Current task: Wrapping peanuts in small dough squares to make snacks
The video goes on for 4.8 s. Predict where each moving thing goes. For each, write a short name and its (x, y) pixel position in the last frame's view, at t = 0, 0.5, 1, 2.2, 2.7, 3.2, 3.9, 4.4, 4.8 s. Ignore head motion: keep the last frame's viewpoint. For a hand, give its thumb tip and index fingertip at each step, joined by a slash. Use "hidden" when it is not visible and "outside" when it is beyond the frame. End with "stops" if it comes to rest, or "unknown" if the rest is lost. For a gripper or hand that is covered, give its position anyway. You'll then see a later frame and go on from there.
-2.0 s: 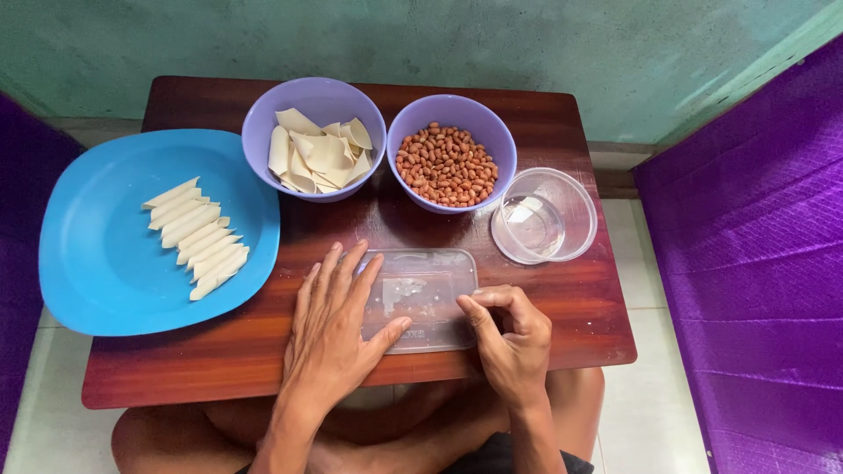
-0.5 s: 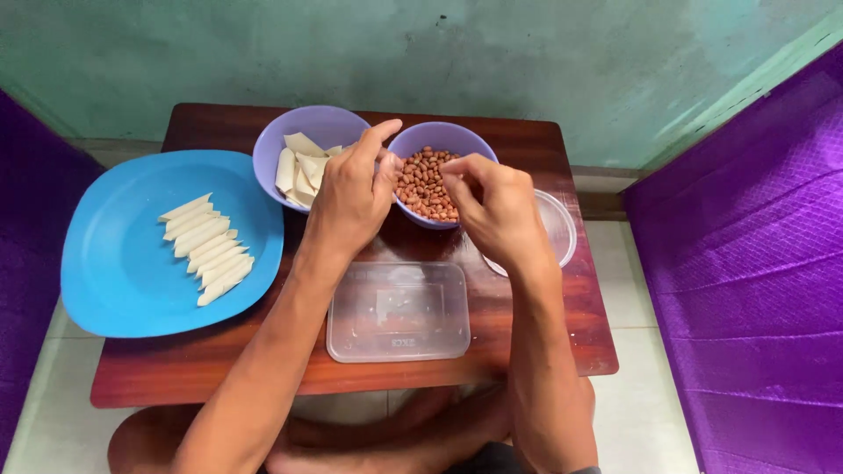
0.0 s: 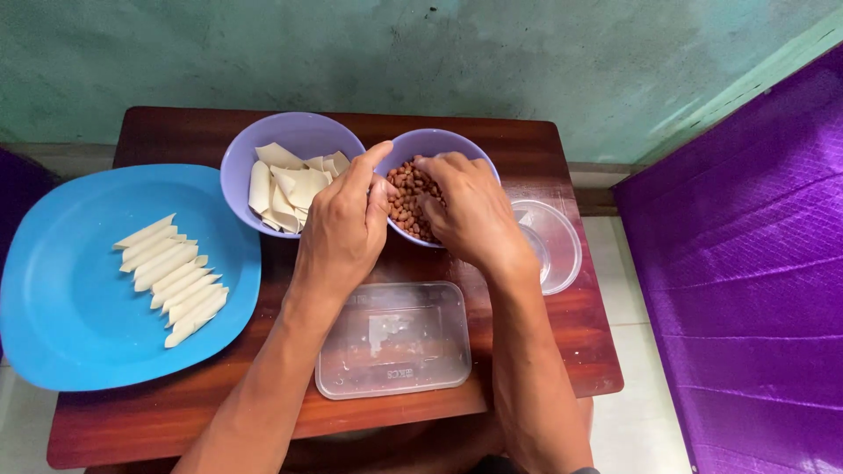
left hand: (379, 182)/(393, 144) (384, 190)/(394, 152) (385, 186)/(398, 151) (410, 201)/(417, 172) (404, 195)/(409, 189) (421, 211)/(424, 209) (416, 201)/(421, 196) (416, 200)/(426, 193) (422, 212)/(425, 205)
right hand: (421, 200)/(415, 172) (431, 184)/(415, 179) (437, 195)/(423, 188) (432, 184)/(430, 155) (442, 178)/(441, 142) (460, 205)/(451, 177) (459, 178)/(445, 152) (442, 187)/(435, 146) (442, 183)/(437, 146)

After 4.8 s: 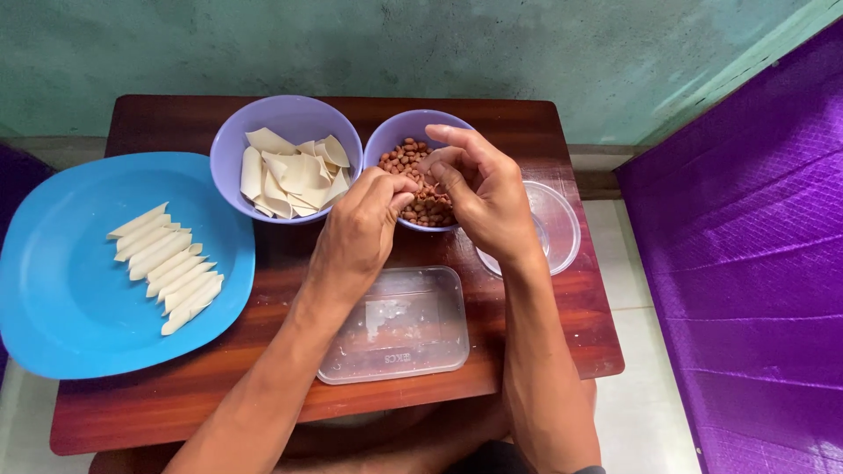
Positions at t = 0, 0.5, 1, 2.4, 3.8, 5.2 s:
left hand: (414, 194)/(417, 187) (397, 182)/(402, 176) (402, 185)/(412, 174) (402, 189)/(405, 181) (400, 321)/(406, 314) (299, 192)/(290, 136)
right hand: (435, 165)/(428, 126) (422, 182)/(421, 134) (436, 170)/(433, 137) (436, 167)/(430, 131) (434, 301)/(423, 284) (352, 183)/(351, 135)

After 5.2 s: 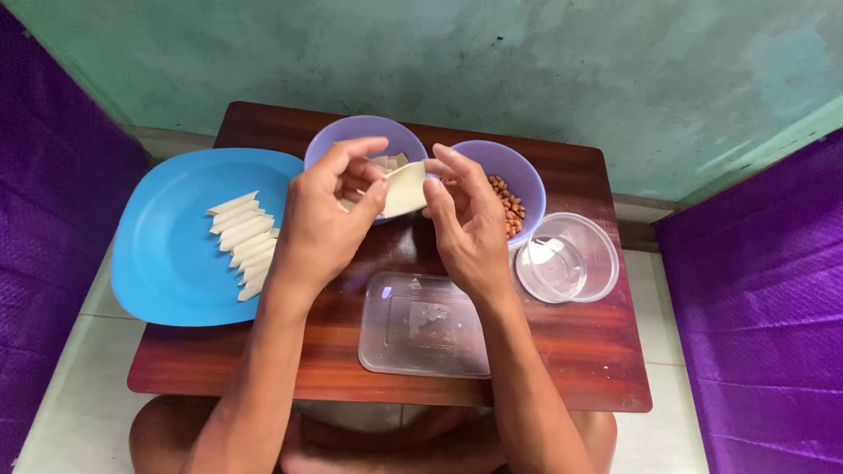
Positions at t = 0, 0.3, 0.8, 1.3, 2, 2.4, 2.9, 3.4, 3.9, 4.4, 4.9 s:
small pale dough square: (402, 190) (433, 278) (434, 325) (448, 334) (455, 333) (450, 330) (448, 339) (442, 339) (442, 336) (436, 319) (432, 318)
left hand: (383, 188)/(386, 141) (423, 268)/(426, 264) (433, 298)/(425, 337) (439, 313)/(428, 346) (450, 342)/(455, 313) (436, 340)/(437, 305) (444, 334)/(455, 317) (454, 350)/(451, 304) (447, 338)/(442, 301) (427, 311)/(416, 340) (430, 315)/(420, 334)
right hand: (431, 184)/(436, 146) (453, 279)/(467, 235) (450, 338)/(475, 293) (475, 326)/(490, 292) (491, 324)/(494, 292) (478, 331)/(497, 297) (472, 330)/(493, 294) (470, 334)/(493, 296) (461, 336)/(490, 297) (446, 338)/(477, 284) (446, 340)/(477, 284)

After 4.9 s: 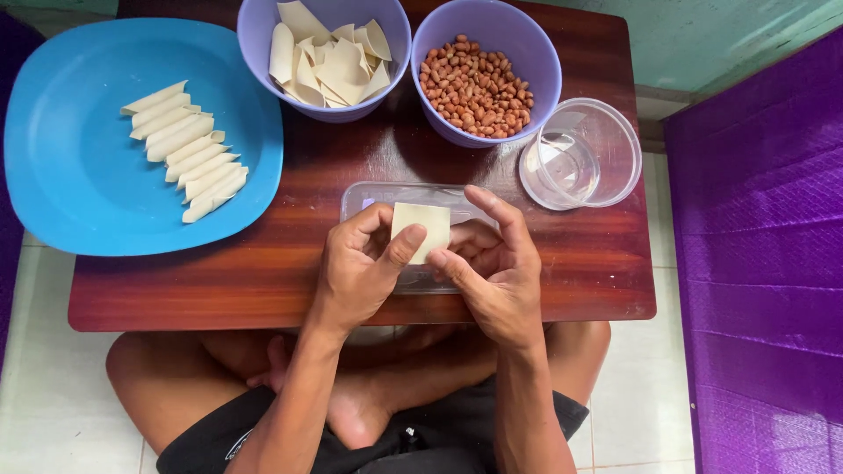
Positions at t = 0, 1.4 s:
right hand: (438, 257)/(474, 189) (449, 231)/(475, 188)

